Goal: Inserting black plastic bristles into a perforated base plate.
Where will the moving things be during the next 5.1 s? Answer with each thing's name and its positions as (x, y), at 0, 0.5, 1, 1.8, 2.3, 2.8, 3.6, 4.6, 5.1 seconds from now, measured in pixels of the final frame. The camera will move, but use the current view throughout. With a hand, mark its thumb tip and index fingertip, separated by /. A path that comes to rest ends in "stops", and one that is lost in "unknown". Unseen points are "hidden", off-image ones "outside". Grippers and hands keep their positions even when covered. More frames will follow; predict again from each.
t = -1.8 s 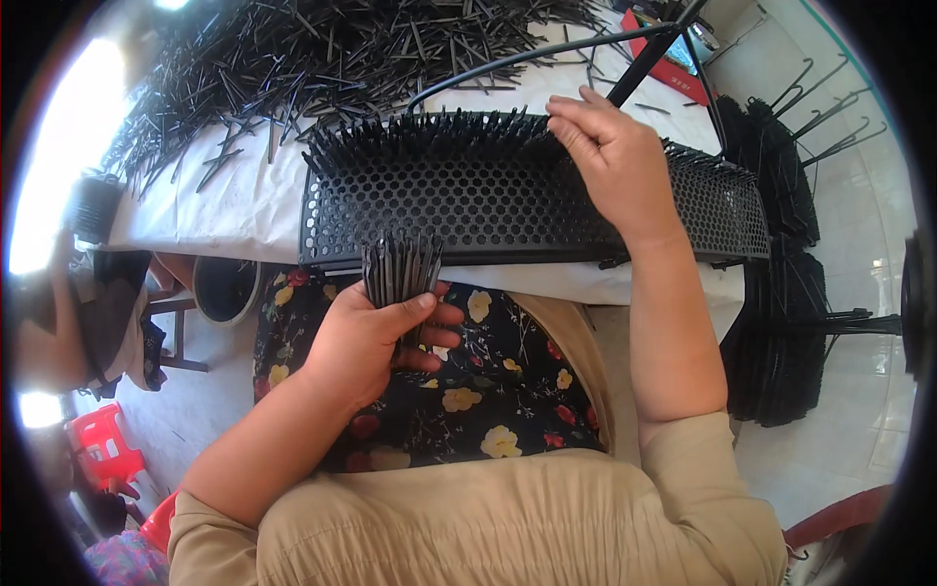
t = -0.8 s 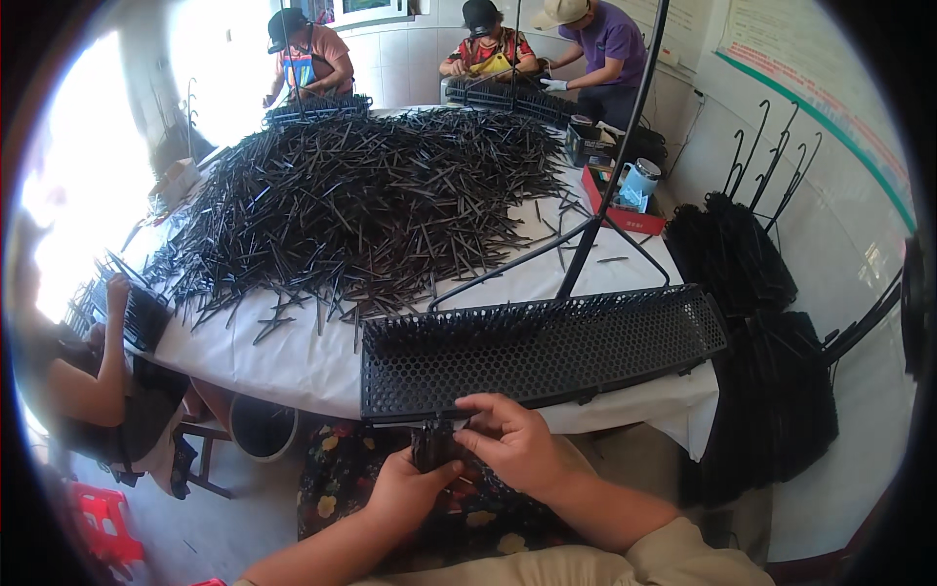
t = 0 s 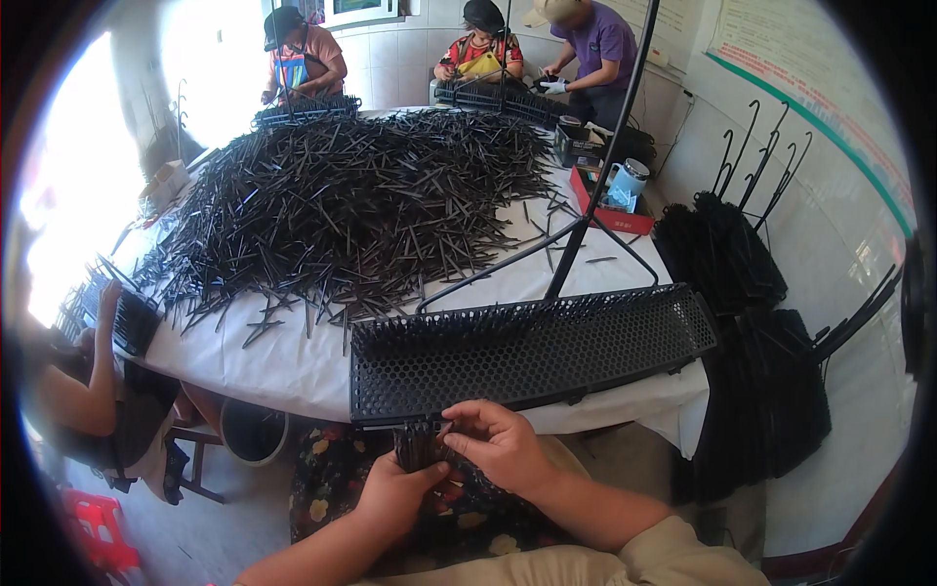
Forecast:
bundle of black plastic bristles: (417, 444) (418, 445) (416, 446) (416, 447) (418, 446) (418, 447) (416, 445) (403, 441) (398, 430)
small pinch of black bristles: hidden hidden hidden hidden hidden hidden hidden (477, 412) (538, 317)
left hand: (443, 466)/(448, 453) (442, 466)/(448, 453) (446, 467)/(448, 454) (444, 467)/(448, 455) (445, 467)/(448, 454) (446, 466)/(450, 455) (445, 464)/(448, 451) (430, 456)/(437, 447) (408, 424)/(436, 434)
right hand: (450, 439)/(445, 416) (451, 438)/(446, 419) (450, 438)/(445, 420) (450, 440)/(446, 420) (451, 439)/(446, 421) (451, 441)/(446, 421) (451, 438)/(446, 418) (496, 385)/(496, 371) (557, 306)/(559, 294)

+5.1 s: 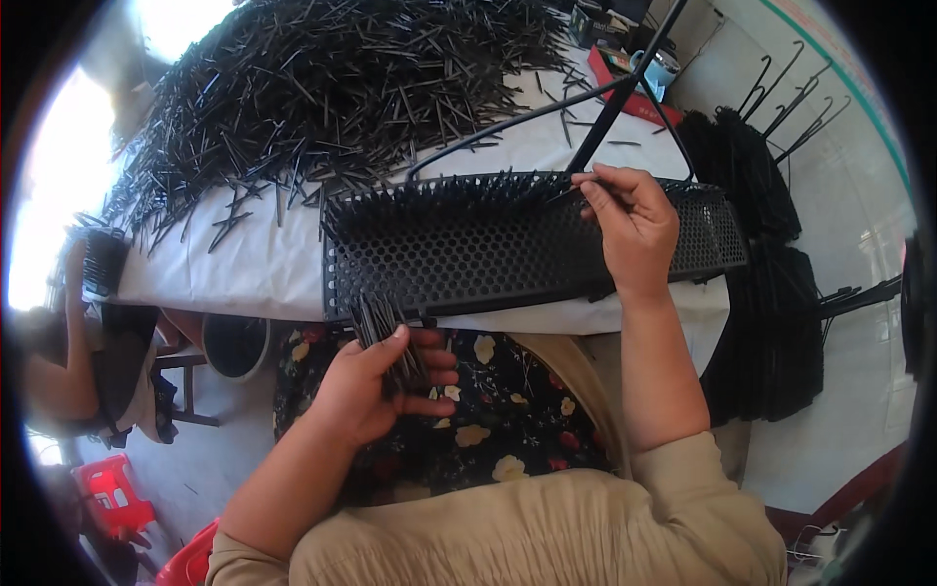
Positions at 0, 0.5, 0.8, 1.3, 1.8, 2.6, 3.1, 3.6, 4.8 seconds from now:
bundle of black plastic bristles: (385, 334) (382, 345) (376, 347) (380, 346) (365, 349) (348, 355) (334, 359) (346, 363) (356, 362)
left hand: (398, 326)/(432, 336) (391, 341)/(426, 342) (384, 355)/(418, 345) (396, 352)/(418, 347) (390, 368)/(399, 361) (369, 370)/(377, 369) (358, 375)/(366, 377) (369, 379)/(373, 381) (377, 382)/(378, 384)
right hand: (588, 184)/(591, 171) (596, 185)/(599, 172) (585, 187)/(583, 175) (566, 191)/(567, 180) (445, 250)/(453, 237) (348, 227)/(360, 205) (334, 241)/(334, 220) (341, 257)/(347, 235) unknown

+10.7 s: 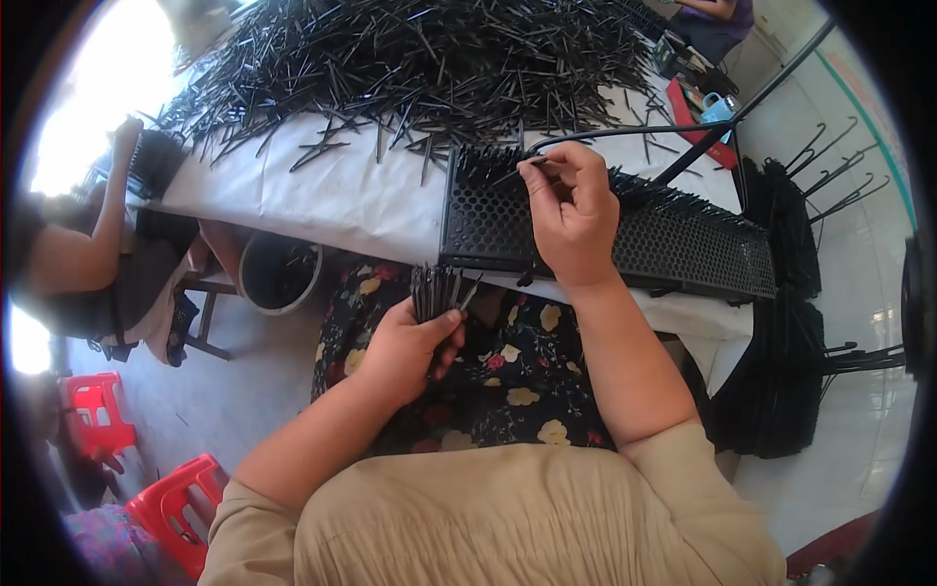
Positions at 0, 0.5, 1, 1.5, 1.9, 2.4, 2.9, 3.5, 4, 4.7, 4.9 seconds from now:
bundle of black plastic bristles: (438, 293) (432, 294) (413, 283) (411, 285) (416, 284) (422, 290) (446, 271) (437, 280) (439, 276) (449, 280) (448, 274)
small pinch of black bristles: hidden hidden hidden hidden hidden (444, 276) (522, 176) hidden hidden hidden hidden
left hand: (458, 313)/(456, 318) (456, 312)/(457, 316) (443, 293)/(448, 293) (439, 300)/(446, 299) (442, 301)/(449, 300) (449, 298)/(459, 298) (469, 290)/(471, 301) (456, 288)/(467, 290) (467, 290)/(477, 287) stops
right hand: (524, 169)/(547, 154) (474, 163)/(478, 150) (454, 264)/(448, 239) (521, 156)/(523, 146) (483, 167)/(481, 155) (454, 280)/(448, 260) (553, 170)/(557, 157) (499, 173)/(496, 157) (483, 255)/(478, 213) (550, 170)/(553, 154) (537, 166)/(537, 144)

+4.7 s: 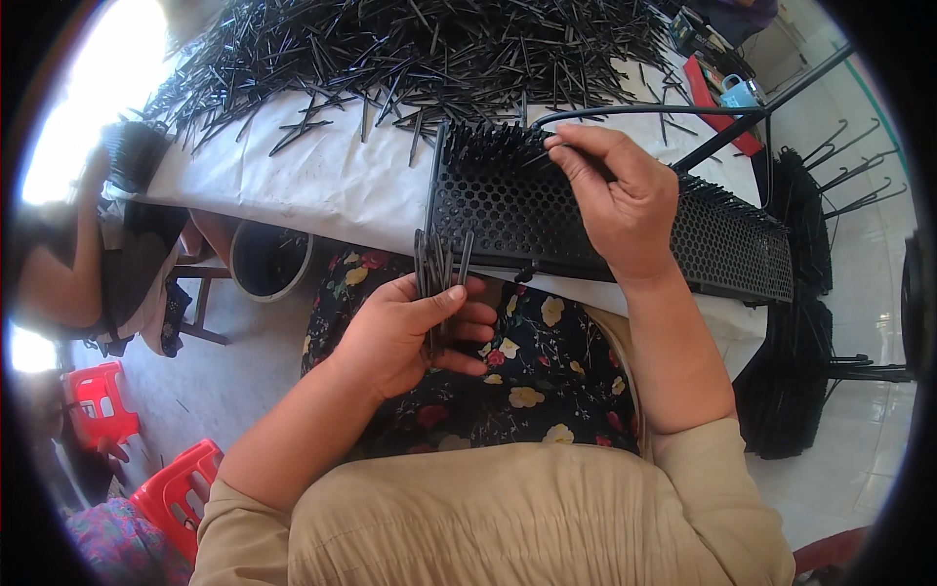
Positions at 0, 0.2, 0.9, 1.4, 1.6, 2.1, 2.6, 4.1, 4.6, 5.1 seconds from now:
bundle of black plastic bristles: (439, 274) (439, 267) (431, 277) (451, 283) (453, 288) (460, 287) (462, 280) (467, 272) (470, 277) (483, 286)
small pinch of black bristles: hidden hidden hidden hidden (494, 269) (505, 288) (590, 174) hidden hidden (596, 186)
left hand: (459, 287)/(475, 288) (455, 283)/(471, 284) (448, 296)/(456, 294) (471, 306)/(484, 306) (475, 310)/(486, 308) (480, 309)/(485, 299) (486, 295)/(495, 295) (476, 284)/(488, 289) (480, 293)/(487, 288) (491, 305)/(502, 302)
right hand: (558, 150)/(561, 131) (543, 145)/(542, 119) (520, 170)/(517, 147) (480, 291)/(470, 233) (491, 286)/(494, 234) (515, 273)/(515, 249) (618, 165)/(628, 155) (567, 151)/(568, 134) (565, 187)/(570, 151) (624, 159)/(646, 147)

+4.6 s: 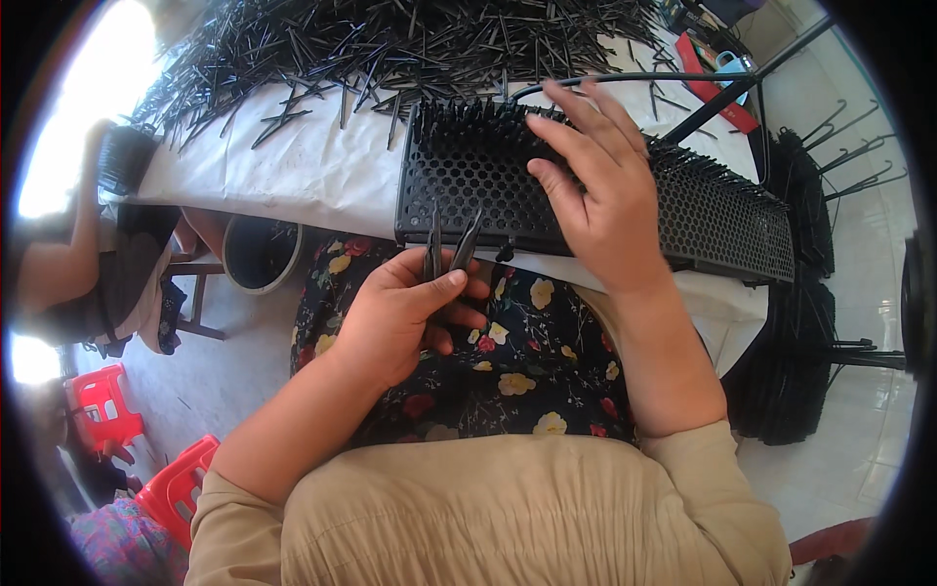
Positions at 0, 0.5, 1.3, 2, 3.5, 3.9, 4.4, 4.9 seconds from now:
bundle of black plastic bristles: (448, 256) (462, 265) (467, 253) (464, 251) (521, 264) (527, 257) (514, 272) (521, 278)
left hand: (458, 272)/(467, 267) (471, 284)/(482, 281) (475, 268)/(490, 268) (467, 269)/(483, 274) (522, 282)/(535, 282) (528, 270)/(548, 273) (531, 301)/(537, 318) (524, 300)/(534, 308)
right hand: (541, 158)/(542, 120) (603, 127)/(627, 115) (509, 239)/(521, 195) (598, 132)/(603, 111) (598, 149)/(621, 140) (577, 215)/(574, 181) (536, 281)/(532, 239) (542, 260)/(537, 234)

